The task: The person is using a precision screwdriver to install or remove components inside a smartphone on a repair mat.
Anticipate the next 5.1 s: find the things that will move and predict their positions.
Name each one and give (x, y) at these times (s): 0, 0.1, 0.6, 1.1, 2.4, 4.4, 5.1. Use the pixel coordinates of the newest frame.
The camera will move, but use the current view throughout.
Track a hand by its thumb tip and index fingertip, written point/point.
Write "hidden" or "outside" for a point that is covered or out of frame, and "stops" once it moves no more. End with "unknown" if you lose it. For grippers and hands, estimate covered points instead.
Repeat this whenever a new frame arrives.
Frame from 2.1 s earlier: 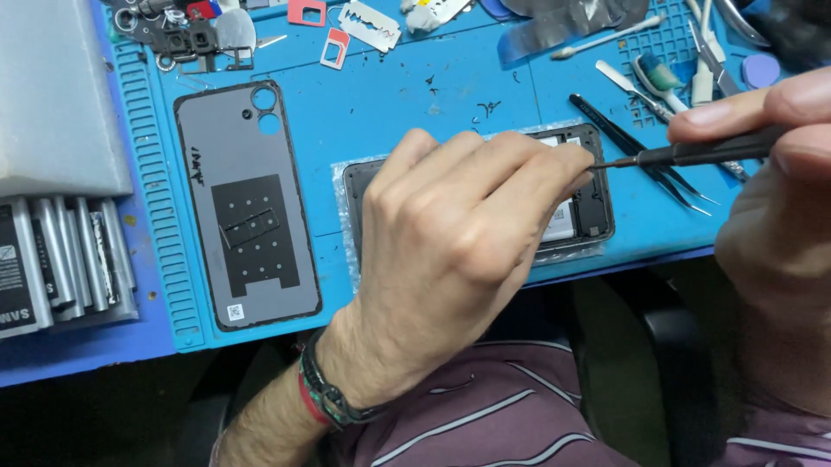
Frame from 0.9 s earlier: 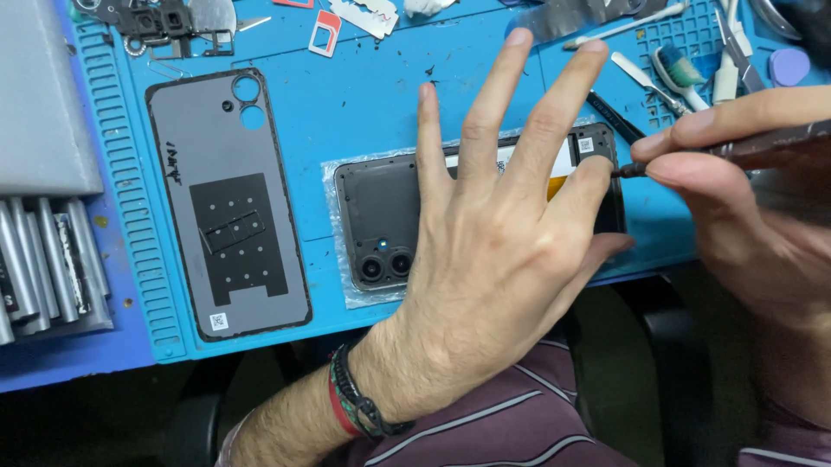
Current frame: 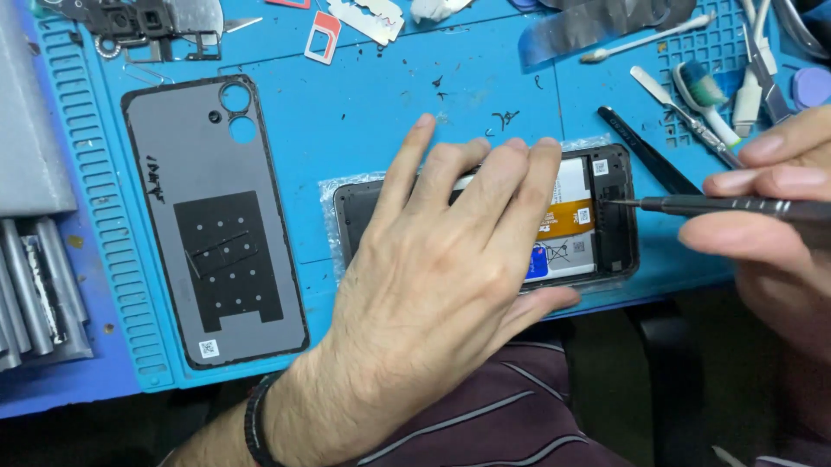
black precision screwdriver: (734, 206) (729, 199) (732, 200) (739, 173) (742, 188) (708, 147) (781, 157)
left hand: (571, 302)/(548, 144) (571, 304)/(547, 148) (572, 299)/(546, 150) (569, 301)/(544, 153) (575, 303)/(540, 162) (138, 174)/(110, 208) (114, 196)/(147, 191)
right hand: (707, 221)/(697, 222) (719, 221)/(700, 164) (729, 235)/(690, 221) (701, 187)/(675, 179) (703, 226)/(682, 192) (787, 125)/(721, 76) (756, 132)/(709, 96)

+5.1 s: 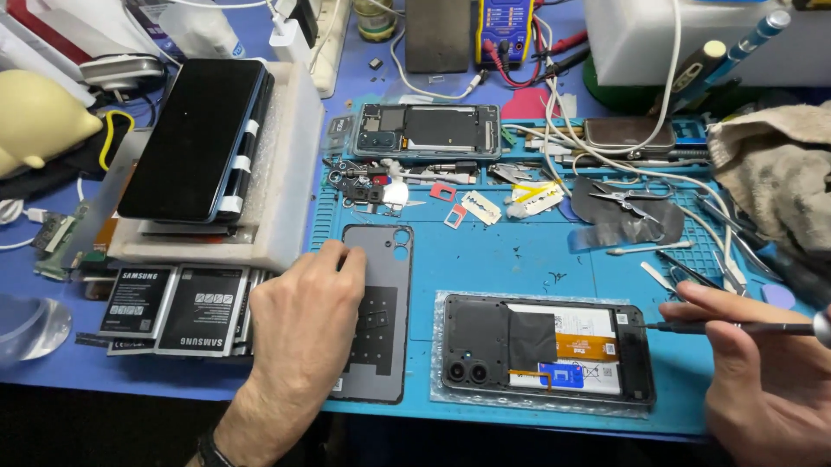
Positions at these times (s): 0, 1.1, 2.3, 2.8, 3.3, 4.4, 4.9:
black precision screwdriver: (740, 328) hidden (825, 359) (795, 373) (782, 347) (752, 344) (740, 353)
left hand: (319, 277)/(341, 277) (315, 273)/(334, 286) (610, 328)/(587, 350) (661, 329)/(655, 341) (644, 319)/(652, 333) (662, 393)/(638, 332) (640, 412)/(604, 298)

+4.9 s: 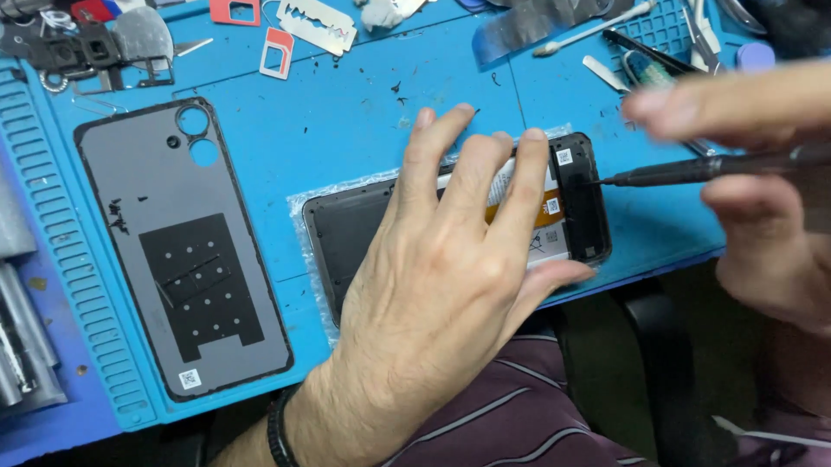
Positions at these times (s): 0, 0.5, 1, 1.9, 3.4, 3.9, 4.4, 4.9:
black precision screwdriver: (721, 166) (697, 177) (702, 171) (706, 166) hidden hidden (664, 147) (757, 125)
left hand: (591, 277)/(535, 139) (582, 267)/(529, 132) (584, 273)/(531, 132) (585, 271)/(531, 129) (346, 310)/(287, 328) outside/(45, 251) (27, 240)/(83, 254) (95, 252)/(108, 253)
right hand: (717, 198)/(692, 99) (742, 207)/(719, 216) (716, 163)/(689, 124) (708, 154)/(675, 133) unknown

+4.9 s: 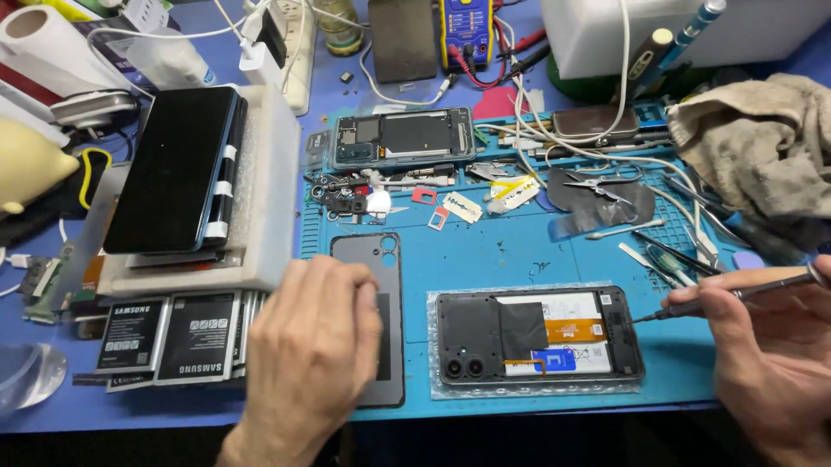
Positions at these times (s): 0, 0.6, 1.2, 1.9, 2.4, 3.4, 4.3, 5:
black precision screwdriver: (734, 294) (743, 344) (750, 349) (756, 332) (753, 334) (733, 338) (716, 333) (736, 362)
left hand: (366, 289)/(366, 293) (584, 338)/(615, 327) (636, 327)/(621, 336) (639, 311)/(626, 317) (630, 303)/(630, 316) (655, 362)/(625, 340) (591, 397)/(553, 287) (594, 404)/(558, 297)
right hand: (713, 284)/(797, 242) (706, 327)/(688, 337) (707, 335)/(681, 336) (748, 322)/(741, 301) (755, 352)/(742, 348) (712, 324)/(712, 314) (727, 366)/(700, 278) (685, 365)/(731, 343)

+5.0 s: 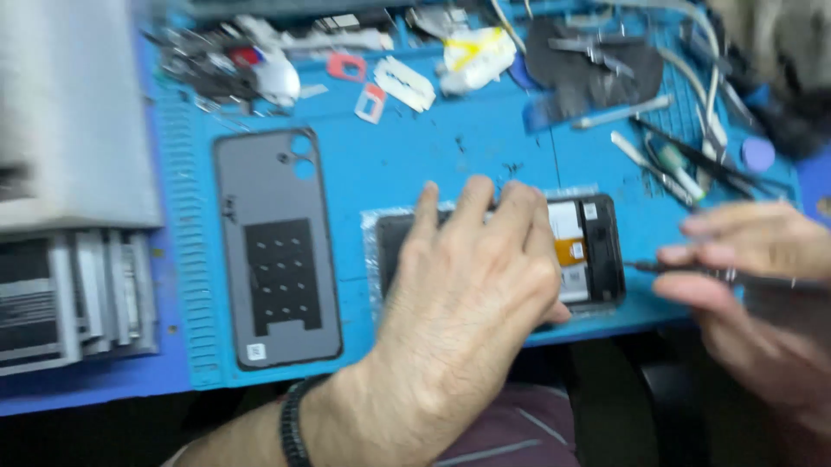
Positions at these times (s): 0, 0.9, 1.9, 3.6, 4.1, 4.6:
black precision screwdriver: (727, 276) (729, 275) (729, 270) hidden (696, 220) (707, 219)
left hand: (559, 326)/(528, 209) (569, 318)/(529, 225) (563, 320)/(527, 210) (115, 243)/(173, 247) (200, 222)/(215, 234) (194, 232)/(238, 251)
right hand: (665, 279)/(727, 256) (649, 271)/outside (675, 253)/(665, 255) unknown

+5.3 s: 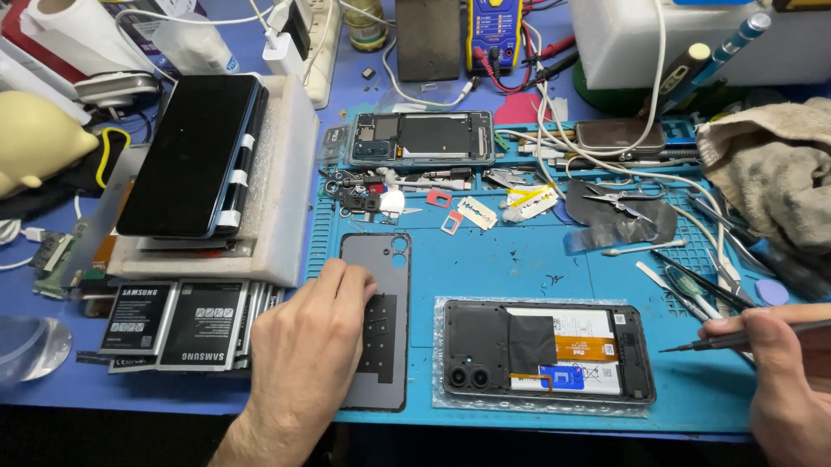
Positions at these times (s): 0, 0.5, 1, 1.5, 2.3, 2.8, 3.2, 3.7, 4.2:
black precision screwdriver: (740, 339) (746, 360) (715, 355) (775, 356) (788, 399) (773, 424) (759, 419) (746, 427) (735, 418)
left hand: (367, 282)/(356, 295) (522, 336)/(506, 331) (583, 339)/(577, 345) (626, 346)/(615, 357) (653, 360)/(648, 383) (650, 384)/(638, 393) (632, 412)/(632, 315) (575, 418)/(565, 300) (539, 337)/(554, 323)
right hand: (759, 307)/(722, 327) (747, 340)/(721, 335) (807, 347)/(665, 328) (732, 319)/(695, 358) (737, 377)/(742, 371) (738, 412)/(733, 397) (750, 447)/(730, 369) (748, 423)/(727, 398) (744, 443)/(716, 376)

